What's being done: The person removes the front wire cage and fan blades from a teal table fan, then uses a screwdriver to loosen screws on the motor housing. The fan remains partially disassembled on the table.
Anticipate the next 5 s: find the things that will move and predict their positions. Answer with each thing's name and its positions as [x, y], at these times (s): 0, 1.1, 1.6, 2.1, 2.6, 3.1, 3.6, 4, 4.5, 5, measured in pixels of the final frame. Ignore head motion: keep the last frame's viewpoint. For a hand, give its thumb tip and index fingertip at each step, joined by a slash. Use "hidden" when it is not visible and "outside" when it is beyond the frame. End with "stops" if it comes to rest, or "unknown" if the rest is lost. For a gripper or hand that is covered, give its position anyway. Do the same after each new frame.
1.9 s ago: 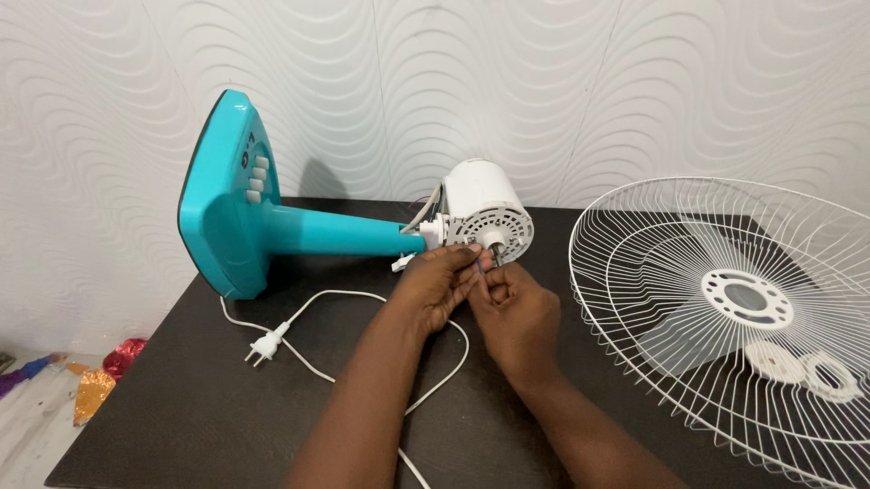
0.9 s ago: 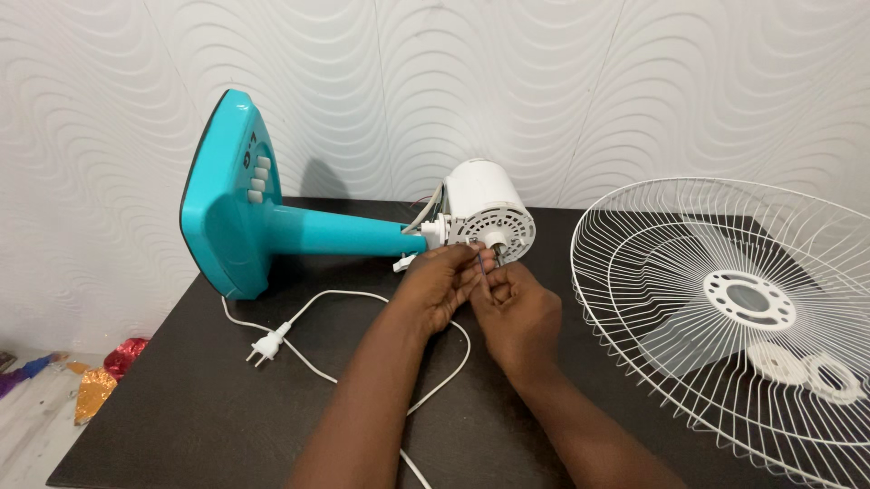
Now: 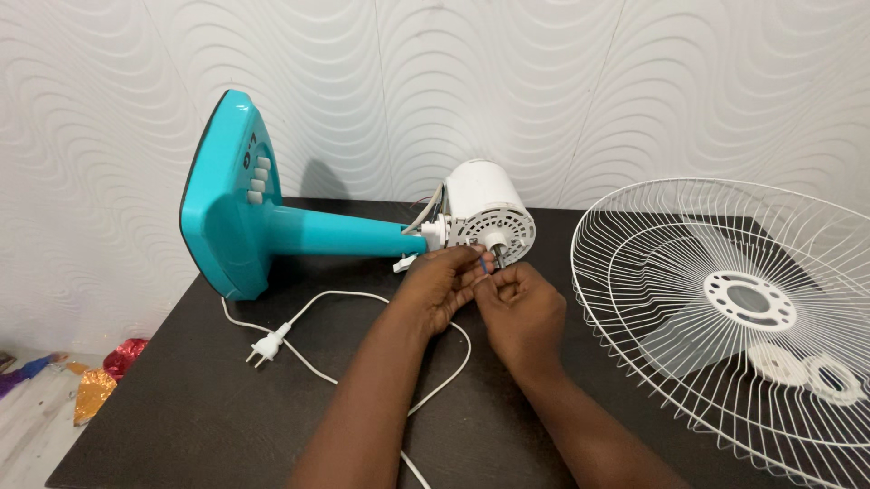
small blue screwdriver: [484, 266] [489, 274] [487, 271] [488, 268] [485, 265] [486, 268] [491, 256] [496, 237] [486, 235] [485, 233]
right hand: [483, 280]/[493, 285] [481, 278]/[491, 281] [482, 279]/[492, 281] [483, 281]/[492, 283] [482, 277]/[490, 286] [481, 280]/[491, 284] [498, 265]/[506, 265] [511, 245]/[521, 242] [506, 226]/[515, 220] [503, 222]/[509, 215]

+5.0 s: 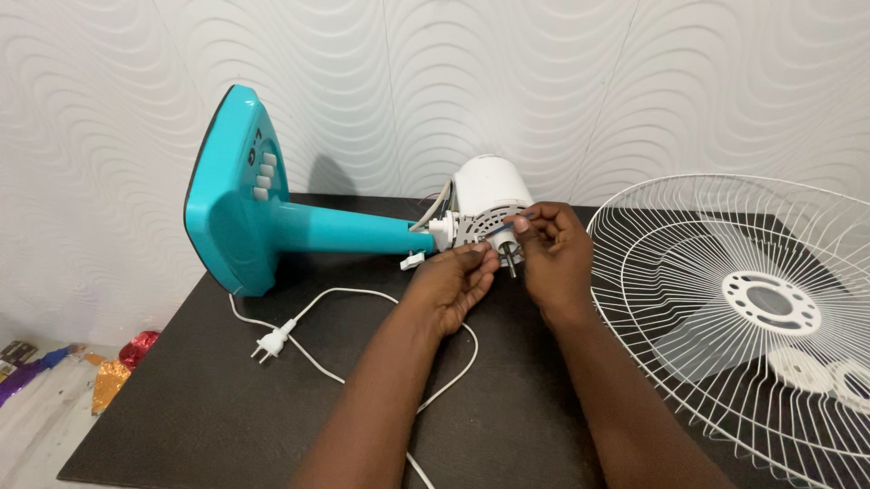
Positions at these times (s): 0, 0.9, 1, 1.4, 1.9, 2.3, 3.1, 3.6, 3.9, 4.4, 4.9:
small blue screwdriver: [498, 230] [498, 231] [498, 231] [501, 233] [502, 235] [505, 248] [463, 300] [443, 330] stops
small metal screw: hidden hidden hidden hidden hidden hidden hidden hidden [451, 266] [442, 269] [372, 329]
left hand: [480, 247]/[490, 248] [488, 252]/[489, 249] [489, 252]/[490, 249] [487, 245]/[489, 251] [488, 251]/[489, 257] [466, 243]/[470, 250] [458, 240]/[461, 245] [448, 249]/[450, 259] [449, 270]/[446, 279] [454, 273]/[444, 280] [374, 333]/[365, 331]
right hand: [517, 218]/[523, 211] [516, 217]/[521, 212] [517, 218]/[521, 211] [515, 219]/[520, 213] [515, 216]/[525, 205] [515, 229]/[517, 210] [474, 273]/[479, 261] [465, 275]/[471, 263] [456, 275]/[451, 254] [450, 267]/[448, 258] [376, 328]/[374, 316]

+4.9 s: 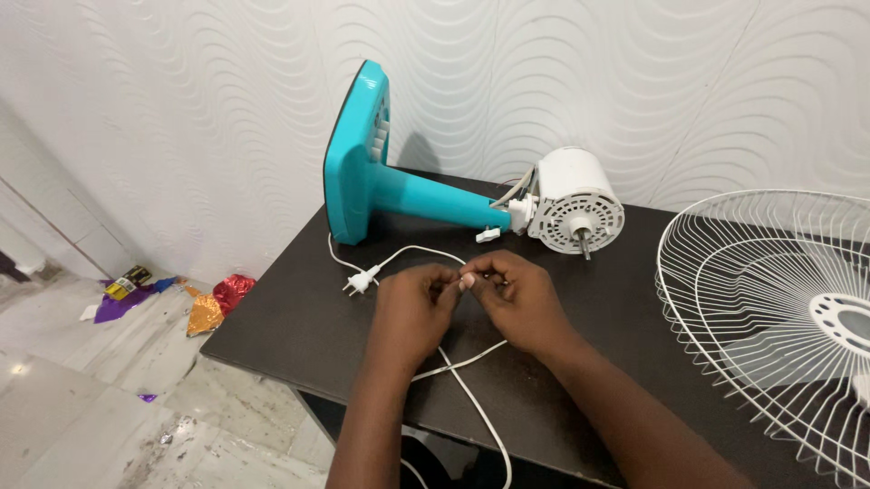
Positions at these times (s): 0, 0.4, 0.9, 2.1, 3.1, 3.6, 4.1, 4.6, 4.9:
small blue screwdriver: [517, 300] [517, 300] [517, 300] [517, 300] [517, 300] [516, 299] [505, 296] [526, 248] [539, 213]
small metal screw: [462, 283] [402, 310] hidden hidden [336, 331] stops
left hand: [467, 283]/[458, 281] [406, 312]/[391, 312] [338, 335]/[327, 342] [331, 336]/[319, 330] [510, 251]/[505, 248] [496, 246]/[490, 244] [493, 244]/[489, 245] [509, 234]/[506, 241] [545, 233]/[543, 241]
right hand: [467, 281]/[465, 271] [402, 307]/[399, 299] [338, 328]/[334, 326] [354, 298]/[349, 292] [520, 260]/[516, 250] [538, 292]/[526, 272] [532, 291]/[532, 286] [538, 265]/[540, 256] [555, 251]/[560, 238]

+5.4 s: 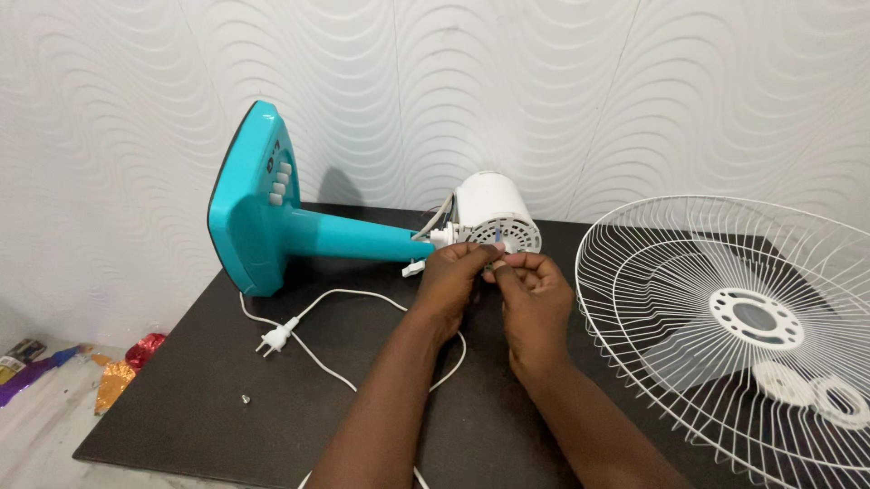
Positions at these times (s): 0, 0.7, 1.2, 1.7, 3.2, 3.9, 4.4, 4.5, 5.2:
small blue screwdriver: [498, 242] [507, 255] [508, 256] [513, 258] stops
left hand: [498, 252]/[494, 266] [508, 247]/[506, 265] [508, 247]/[501, 266] [509, 247]/[505, 266] [508, 244]/[514, 259] stops
right hand: [500, 269]/[505, 261] [513, 266]/[516, 259] [516, 264]/[517, 261] [522, 263]/[522, 261] [529, 259]/[523, 262] [529, 262]/[516, 275] [526, 260]/[520, 272] stops

